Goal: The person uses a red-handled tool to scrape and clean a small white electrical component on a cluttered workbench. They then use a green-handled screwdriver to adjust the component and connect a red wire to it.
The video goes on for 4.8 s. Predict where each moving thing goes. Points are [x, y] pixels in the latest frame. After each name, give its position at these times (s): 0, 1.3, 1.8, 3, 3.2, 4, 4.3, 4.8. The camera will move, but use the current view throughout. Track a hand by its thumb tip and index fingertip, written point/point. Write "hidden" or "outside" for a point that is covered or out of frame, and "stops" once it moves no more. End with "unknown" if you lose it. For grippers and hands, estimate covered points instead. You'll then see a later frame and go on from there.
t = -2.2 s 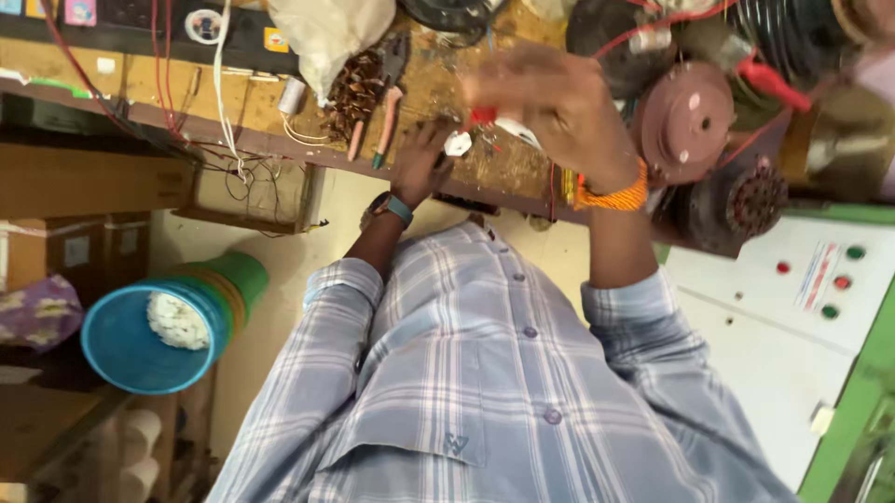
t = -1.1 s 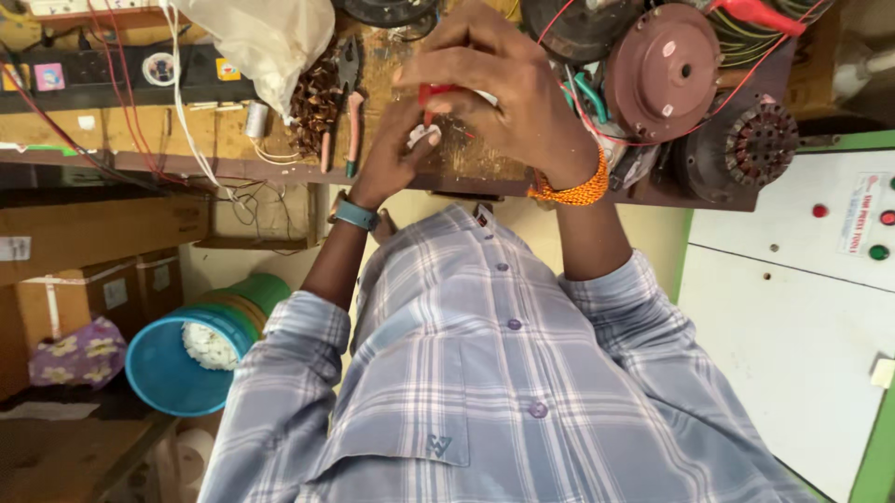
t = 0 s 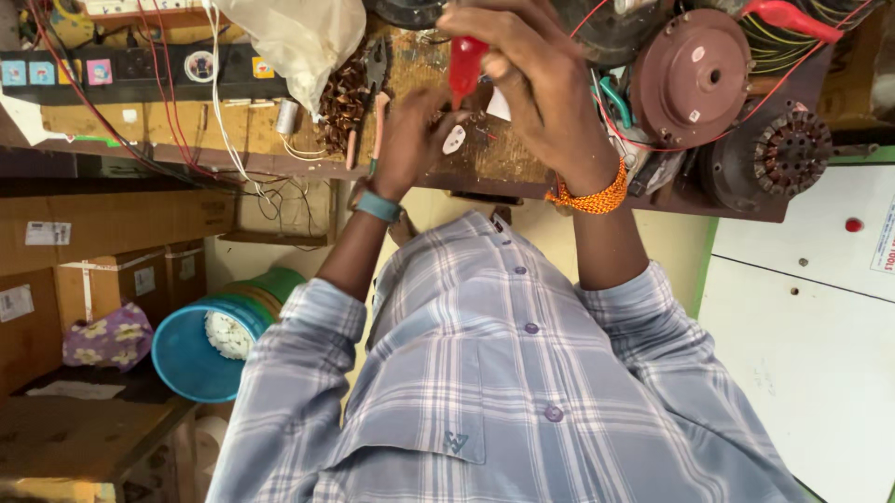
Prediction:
long red screwdriver: [464, 66] [577, 88] [526, 122] [455, 122] [505, 104] [484, 73] [489, 84] [523, 93]
left hand: [465, 115]/[460, 100] [458, 147]/[443, 113] [459, 153]/[447, 122] [475, 157]/[467, 119] [471, 155]/[466, 116] [462, 151]/[451, 117] [466, 145]/[456, 113] [460, 134]/[452, 99]
right hand: [481, 70]/[455, 30] [584, 77]/[657, 34] [515, 130]/[554, 79] [489, 141]/[507, 152] [531, 82]/[524, 106] [462, 60]/[481, 27] [486, 99]/[497, 42] [523, 76]/[525, 17]

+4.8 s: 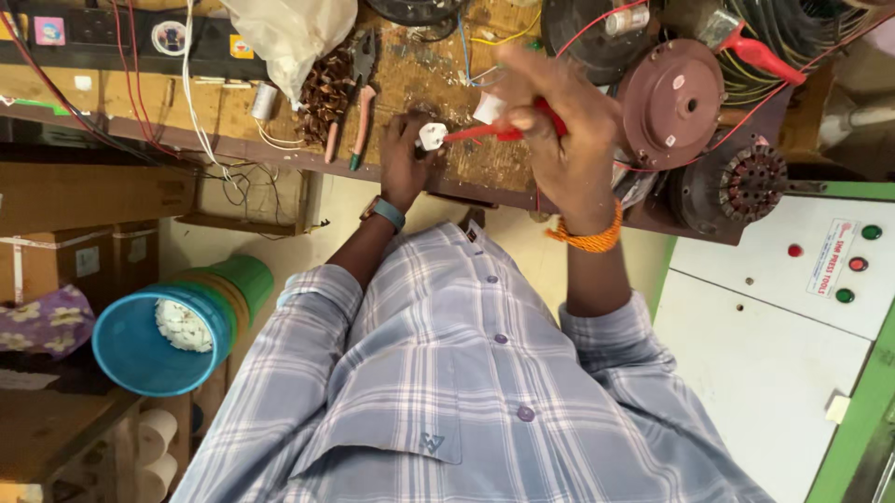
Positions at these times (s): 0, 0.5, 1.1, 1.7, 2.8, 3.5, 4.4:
long red screwdriver: [503, 129] [471, 102] [518, 96] [483, 129] [478, 102] [564, 121] [565, 141]
left hand: [441, 148]/[436, 114] [433, 146]/[434, 104] [440, 154]/[434, 115] [450, 159]/[452, 118] [474, 132]/[474, 94] [437, 147]/[435, 108] [429, 134]/[423, 114]
right hand: [504, 115]/[510, 58] [458, 129]/[485, 59] [524, 77]/[551, 31] [492, 141]/[480, 94] [471, 109]/[482, 57] [594, 107]/[636, 76] [600, 135]/[642, 115]

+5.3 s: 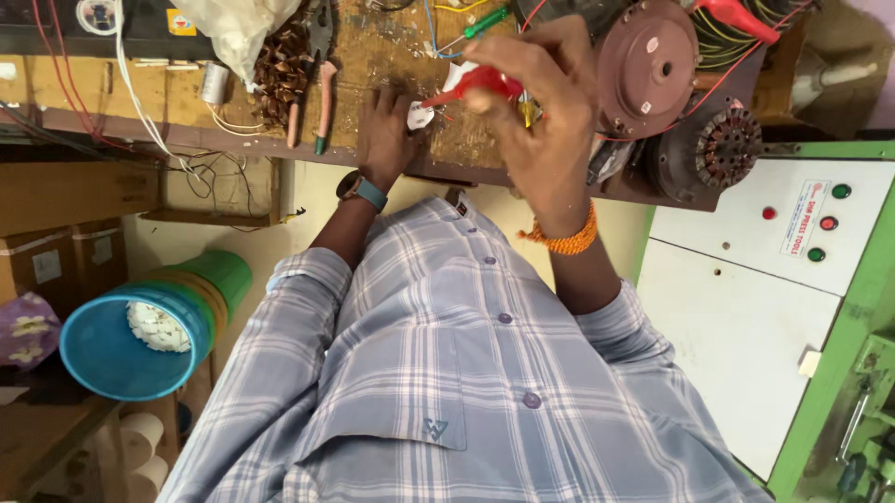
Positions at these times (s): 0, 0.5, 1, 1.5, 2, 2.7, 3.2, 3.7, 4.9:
long red screwdriver: [475, 84] [506, 64] [620, 94] [604, 108] [545, 95] [516, 71] stops
white plug base with pins: [420, 115] [423, 113] [394, 87] [353, 67] [330, 83] [329, 101] [343, 97] [326, 101] [314, 115]
small green screwdriver: [484, 24] [484, 24] [484, 24] [484, 24] [484, 24] [484, 24] [445, 36] outside [490, 152]
left hand: [426, 128]/[415, 97] [427, 130]/[419, 96] [406, 101]/[400, 66] [349, 41]/[356, 34] [320, 63]/[315, 54] [321, 107]/[321, 90] [339, 109]/[326, 75] [321, 92]/[319, 73] [304, 124]/[317, 108]
right hand: [464, 97]/[479, 41] [531, 62]/outside [682, 85]/[688, 68] [666, 140]/[665, 132] [585, 129]/[587, 121] [470, 99]/[467, 99] [467, 20]/[451, 12] outside [502, 133]/[493, 130]

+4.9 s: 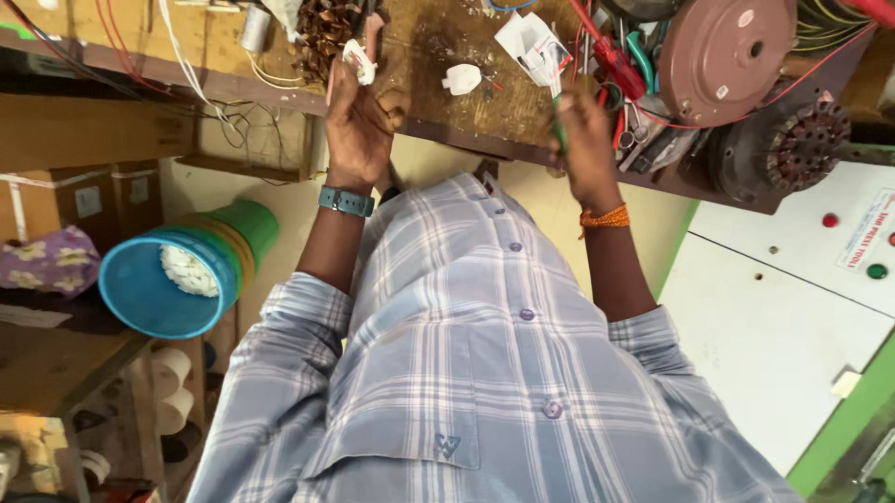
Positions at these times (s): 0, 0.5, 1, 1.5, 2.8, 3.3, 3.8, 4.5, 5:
white plug base with pins: [359, 61] [410, 71] [426, 72] [422, 71] [429, 33] [432, 35] [419, 20] [411, 34] [411, 49]
small green screwdriver: [561, 123] [493, 109] [509, 124] [483, 107] [598, 79] [528, 62] [575, 70] [542, 119] [499, 106]
left hand: [348, 71]/[362, 53] [419, 69]/[425, 49] [442, 78]/[441, 42] [432, 78]/[431, 34] [443, 38]/outside [446, 38]/outside [401, 23]/outside [423, 55]/outside [425, 67]/outside
right hand: [562, 98]/[551, 94] [473, 111]/[477, 86] [482, 120]/[484, 96] [475, 122]/[467, 89] [499, 92]/[533, 34] [505, 67]/[532, 70] [498, 74]/[535, 44] [477, 106]/[489, 76] [482, 112]/[503, 132]

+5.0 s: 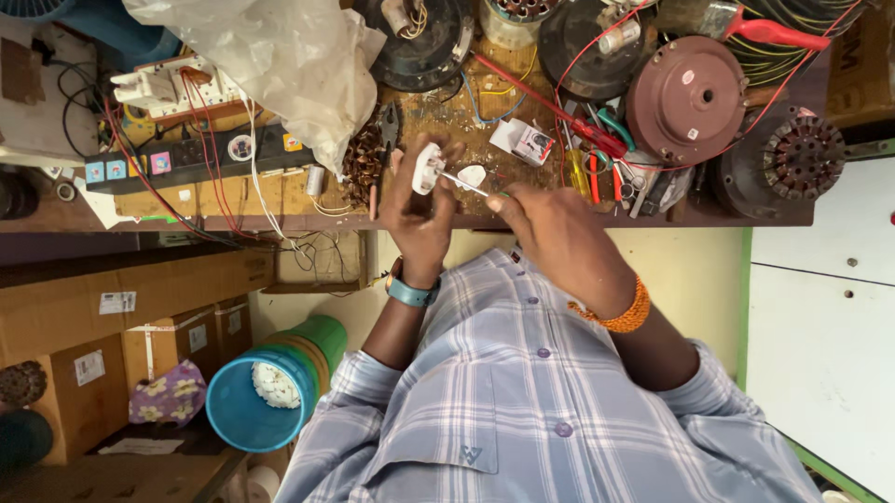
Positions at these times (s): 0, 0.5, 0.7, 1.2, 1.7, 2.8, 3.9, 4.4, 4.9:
white plug base with pins: [428, 168] [432, 172] [434, 182] [442, 191] [445, 190] [427, 156] [458, 163] [467, 167] [464, 171]
small green screwdriver: [482, 193] [531, 203] [523, 219] [530, 232] [477, 199] [544, 158] [516, 168] [520, 175] [522, 180]
left hand: [441, 178]/[420, 135] [451, 182]/[422, 139] [449, 187]/[421, 142] [454, 196]/[441, 155] [454, 196]/[438, 155] [425, 173]/[402, 123] [456, 179]/[428, 131] [462, 184]/[429, 133] [462, 190]/[426, 137]
right hand: [491, 200]/[514, 212] [519, 205]/[514, 185] [512, 217]/[498, 199] [510, 221]/[500, 203] [513, 224]/[491, 192] [549, 141]/[537, 151] [478, 168]/[481, 156] [486, 165]/[490, 167] [483, 176]/[486, 167]

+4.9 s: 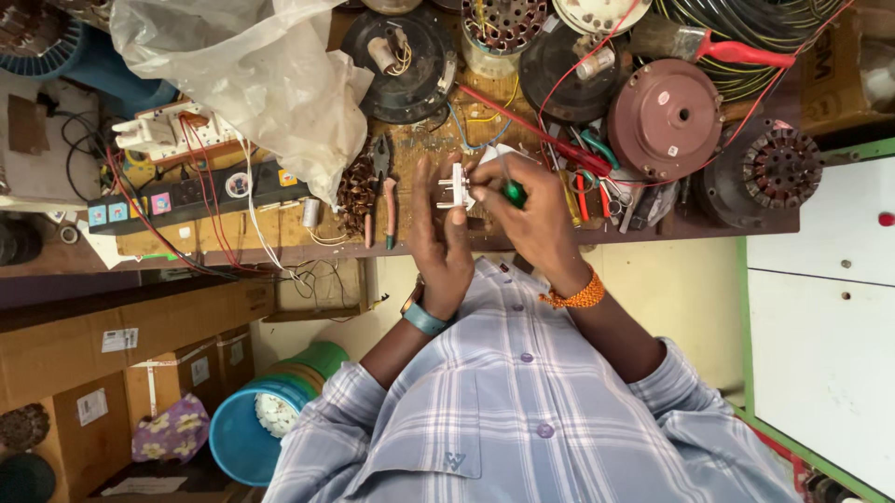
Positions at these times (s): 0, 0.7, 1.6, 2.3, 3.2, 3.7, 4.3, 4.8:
white plug base with pins: [457, 187] [455, 188] [421, 199] [427, 214] [436, 218] [428, 219] [394, 214] [377, 205]
small green screwdriver: [513, 193] [514, 191] [535, 228] [510, 232] [497, 237] [468, 220] [455, 202] [413, 194]
left hand: [456, 205]/[420, 157] [454, 207]/[415, 158] [437, 197]/[428, 172] [443, 209]/[443, 186] [446, 212]/[456, 188] [437, 212]/[443, 185] [401, 204]/[400, 182] [388, 199]/[375, 174]
right hand: [476, 191]/[479, 182] [468, 191]/[473, 176] [516, 223]/[512, 205] [490, 234]/[491, 219] [492, 241]/[483, 225] [482, 238]/[466, 204] [466, 232]/[429, 189] [451, 209]/[421, 182]

